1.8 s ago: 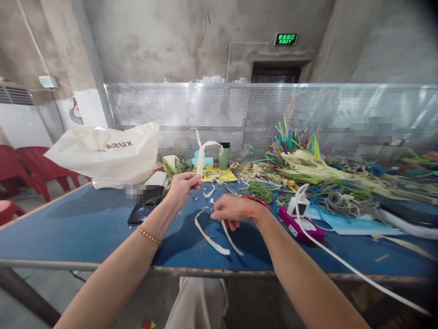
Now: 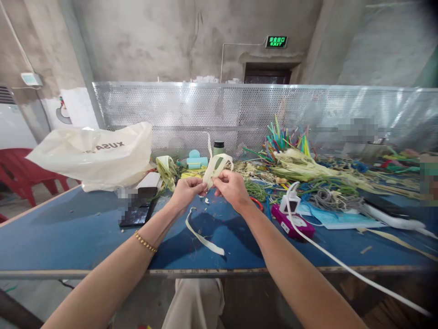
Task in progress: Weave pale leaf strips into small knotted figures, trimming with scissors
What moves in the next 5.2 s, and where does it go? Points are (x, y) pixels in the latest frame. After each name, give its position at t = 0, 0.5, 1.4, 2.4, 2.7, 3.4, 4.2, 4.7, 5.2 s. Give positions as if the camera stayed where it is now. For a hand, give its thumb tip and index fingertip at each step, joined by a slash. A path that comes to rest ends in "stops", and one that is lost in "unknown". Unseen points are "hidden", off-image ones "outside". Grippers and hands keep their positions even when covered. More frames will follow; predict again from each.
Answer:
bunch of pale leaf strips: (209, 174) (212, 175) (211, 176) (196, 165) (188, 161) (214, 175) (227, 206) (221, 206) hidden
pale leaf strip: (200, 238) (200, 238) (200, 238) (192, 239) (201, 191) (209, 180) (219, 175) (180, 181) (179, 180)
left hand: (211, 185)/(208, 188) (212, 188)/(212, 188) (208, 188)/(200, 196) (194, 178)/(192, 182) (190, 176)/(188, 181) (210, 192)/(206, 201) (216, 214)/(219, 212) (213, 211)/(219, 210) (214, 208)/(216, 206)
right hand: (212, 180)/(215, 185) (210, 180)/(214, 185) (208, 182)/(210, 188) (199, 240)/(200, 239) (200, 194)/(202, 192) (209, 182)/(213, 185) (217, 173)/(220, 175) (179, 185)/(184, 183) (174, 175)/(184, 172)

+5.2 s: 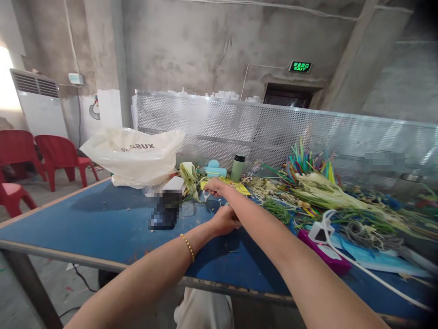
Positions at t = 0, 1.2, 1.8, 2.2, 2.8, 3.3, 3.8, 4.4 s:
bunch of pale leaf strips: hidden (229, 180) (211, 171) (237, 190) stops
pale leaf strip: (205, 189) (250, 185) (235, 189) hidden hidden hidden hidden hidden
left hand: (238, 224)/(241, 222) (234, 199)/(230, 200) (219, 181)/(216, 183) (242, 202)/(238, 204) (237, 200)/(236, 193) (230, 201)/(234, 183) (232, 201)/(232, 194) (234, 201)/(231, 201)
right hand: (200, 184)/(210, 182) (243, 183)/(240, 188) (231, 197)/(235, 199) (242, 189)/(235, 187) (244, 188)/(244, 191) (241, 185)/(246, 186) (243, 188)/(240, 188) (240, 188)/(240, 188)

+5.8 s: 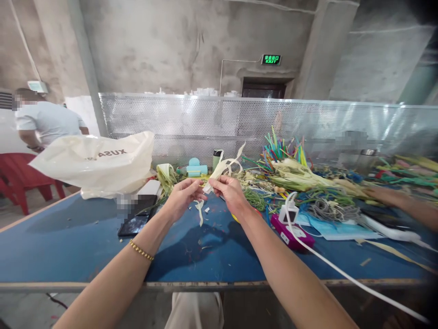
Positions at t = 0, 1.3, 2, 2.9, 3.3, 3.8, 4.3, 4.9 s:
bunch of pale leaf strips: (214, 176) (211, 176) (209, 177) (207, 177) (212, 177) (214, 186) (219, 184) (211, 179)
left hand: (202, 182)/(204, 185) (203, 186)/(197, 192) (204, 189)/(203, 192) (206, 189)/(200, 194) (208, 187)/(207, 193) (211, 196)/(205, 201) (207, 194)/(203, 199) (205, 192)/(201, 197)
right hand: (209, 180)/(215, 187) (203, 182)/(211, 190) (203, 183)/(208, 190) (201, 185)/(206, 189) (204, 184)/(209, 190) (216, 175)/(219, 180) (237, 165)/(240, 174) (236, 163)/(232, 170)

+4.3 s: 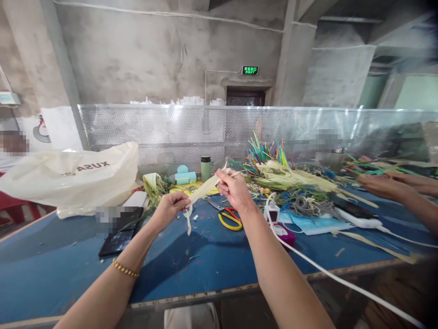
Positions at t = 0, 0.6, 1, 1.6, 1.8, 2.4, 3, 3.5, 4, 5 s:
bunch of pale leaf strips: (203, 190) (194, 186) (195, 189) (197, 191) (197, 191) (200, 192) (198, 196) (198, 199) (200, 193) (196, 199)
left hand: (192, 201)/(188, 207) (189, 199)/(186, 205) (192, 201)/(189, 207) (194, 205)/(191, 212) (194, 205)/(191, 211) (194, 208)/(191, 213) (195, 209)/(192, 214) (195, 210)/(192, 216) (196, 204)/(191, 210) (191, 213)/(188, 216)
right hand: (218, 170)/(222, 179) (217, 169)/(214, 176) (200, 183)/(205, 190) (202, 186)/(206, 187) (203, 185)/(204, 186) (206, 179)/(206, 181) (203, 184)/(202, 182) (202, 192)/(201, 188) (205, 181)/(209, 189) (193, 193)/(199, 192)

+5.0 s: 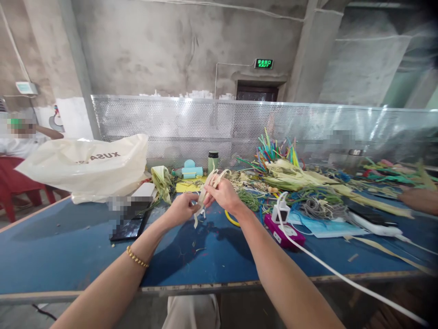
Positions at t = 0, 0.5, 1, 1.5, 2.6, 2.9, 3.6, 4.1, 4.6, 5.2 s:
bunch of pale leaf strips: (204, 194) (201, 191) (199, 195) (201, 192) (203, 190) (203, 192) (198, 200) (190, 195) (188, 200) (188, 201)
left hand: (198, 208)/(196, 210) (207, 205)/(202, 207) (206, 200)/(202, 205) (208, 198)/(208, 212) (204, 195)/(208, 210) (204, 192)/(206, 206) (201, 192)/(202, 204) (202, 174)/(203, 178) (206, 177)/(203, 182) (201, 179)/(197, 182)
right hand: (202, 187)/(208, 187) (194, 192)/(201, 193) (201, 185)/(204, 190) (199, 189)/(203, 194) (203, 186)/(204, 189) (206, 183)/(204, 186) (206, 178)/(203, 177) (195, 168)/(195, 169) (195, 169)/(196, 171) (217, 158)/(215, 161)

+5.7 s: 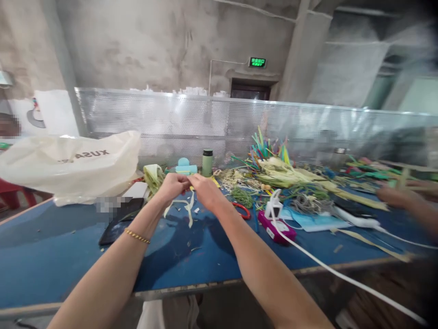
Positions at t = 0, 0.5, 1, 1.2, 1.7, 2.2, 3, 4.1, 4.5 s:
left hand: (193, 185)/(189, 190) (193, 191)/(189, 194) (192, 184)/(190, 189) (191, 183)/(190, 186) (194, 184)/(193, 187) (193, 178)/(192, 179) (194, 191)/(195, 194) (200, 188)/(199, 192) (188, 181)/(189, 185)
right hand: (195, 184)/(188, 186) (194, 191)/(192, 190) (208, 174)/(205, 177) (232, 185)/(231, 184) (222, 181)/(222, 182) (202, 183)/(204, 185) (204, 180)/(203, 183) (199, 184)/(200, 186) (193, 186)/(197, 191)

